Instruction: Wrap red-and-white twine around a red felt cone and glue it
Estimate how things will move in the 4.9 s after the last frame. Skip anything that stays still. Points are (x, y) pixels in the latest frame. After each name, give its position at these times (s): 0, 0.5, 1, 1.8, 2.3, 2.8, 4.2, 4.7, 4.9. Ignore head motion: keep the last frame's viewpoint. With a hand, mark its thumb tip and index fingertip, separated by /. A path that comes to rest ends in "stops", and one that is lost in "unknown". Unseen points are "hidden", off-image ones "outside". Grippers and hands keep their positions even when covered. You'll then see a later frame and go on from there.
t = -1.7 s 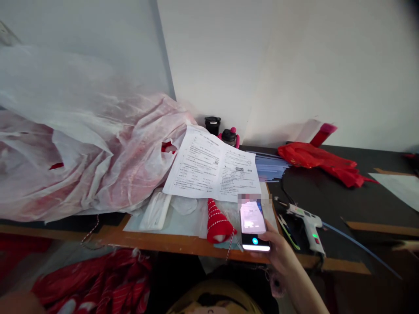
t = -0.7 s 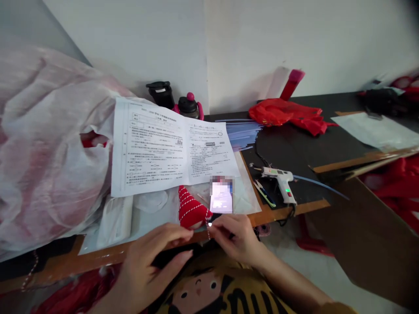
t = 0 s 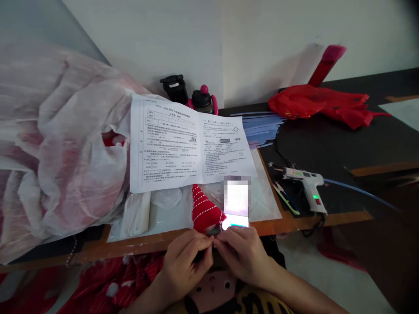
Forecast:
left hand: (208, 244)/(215, 246) (204, 243)/(209, 245) (208, 244)/(209, 252) (211, 258)/(214, 266) (210, 266)/(212, 274) (213, 261)/(211, 275) (219, 270)/(210, 284) (210, 275)/(204, 294) outside/(191, 311)
right hand: (218, 242)/(218, 252) (214, 261)/(211, 240) (220, 251)/(209, 242) (225, 254)/(217, 259) (221, 267)/(219, 267) (226, 261)/(217, 265) (232, 266)/(227, 277) (230, 258)/(226, 271) (239, 240)/(239, 252)

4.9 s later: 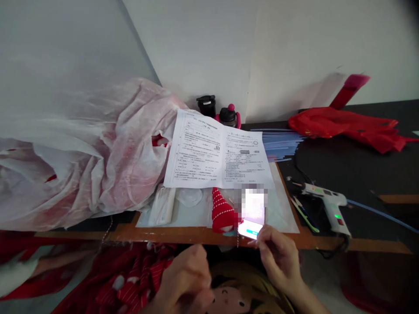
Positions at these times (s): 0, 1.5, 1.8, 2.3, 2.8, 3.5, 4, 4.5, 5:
left hand: (217, 294)/(218, 283) (236, 276)/(244, 259) (225, 261)/(236, 260) (205, 222)/(207, 232) (198, 219)/(200, 210) (200, 216)/(203, 215) (200, 221)/(204, 219) stops
right hand: (257, 240)/(257, 251) (233, 264)/(247, 280) (228, 275)/(241, 285) (260, 235)/(261, 222) (256, 236)/(259, 225) (317, 289)/(299, 250) unknown

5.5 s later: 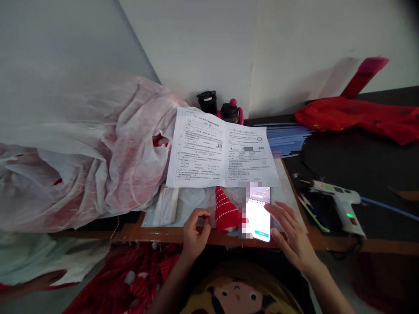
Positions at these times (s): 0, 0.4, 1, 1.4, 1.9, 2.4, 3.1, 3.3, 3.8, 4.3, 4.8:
left hand: (206, 219)/(209, 217) (207, 219)/(210, 216) (207, 219)/(210, 216) (207, 220)/(210, 216) (207, 219)/(210, 217) (246, 266)/(248, 253) (233, 260)/(238, 264) (225, 253)/(231, 257) (236, 259)/(231, 260) (233, 254)/(230, 260) (237, 261)/(230, 268)
right hand: (272, 230)/(265, 209) (272, 226)/(274, 203) (273, 229)/(273, 206) (274, 222)/(274, 201) (274, 225)/(273, 205) (247, 253)/(245, 256) (243, 257)/(236, 261) (243, 269)/(233, 253) (245, 264)/(237, 262) (244, 258)/(236, 257) (242, 258)/(238, 262)

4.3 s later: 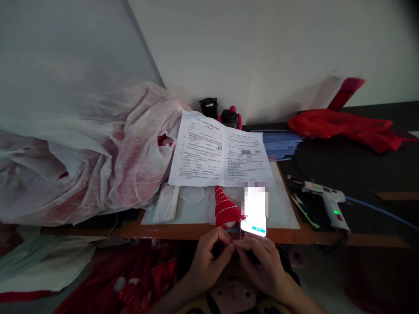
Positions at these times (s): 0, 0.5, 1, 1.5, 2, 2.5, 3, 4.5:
left hand: (232, 244)/(229, 250) (236, 250)/(229, 257) (236, 250)/(231, 253) (237, 256)/(239, 243) (234, 255)/(238, 259) (230, 257)/(226, 269) (185, 213)/(185, 230) (232, 269)/(237, 274)
right hand: (242, 248)/(235, 246) (241, 248)/(237, 253) (241, 250)/(236, 252) (271, 230)/(268, 247) (236, 254)/(240, 288) (231, 261)/(237, 290) (232, 267)/(225, 265) (227, 291)/(238, 278)

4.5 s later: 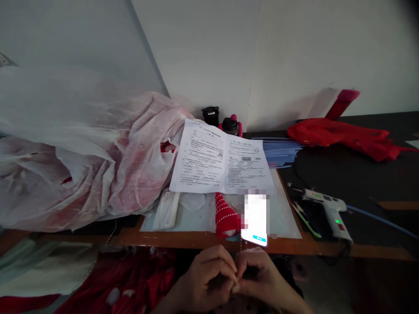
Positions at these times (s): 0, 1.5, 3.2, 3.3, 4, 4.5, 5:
smartphone: (255, 218) (257, 220) (267, 227) (273, 226) (298, 222) (289, 217) (242, 210)
printed paper sheet: (221, 161) (221, 161) outside (170, 98) (236, 163) (228, 185) (231, 185)
red felt cone wrapped in twine: (226, 217) (189, 210) (184, 220) stops
left hand: (233, 281)/(238, 285) (191, 218)/(196, 206) outside (268, 53)/(297, 36) (273, 180)/(280, 167) (209, 198)/(212, 180) (182, 191)/(187, 184)
right hand: (228, 304)/(239, 290) (254, 231)/(265, 207) (279, 251)/(270, 207) (283, 254)/(276, 208) (314, 252)/(305, 210) (304, 234)/(298, 204) (261, 231)/(250, 188)

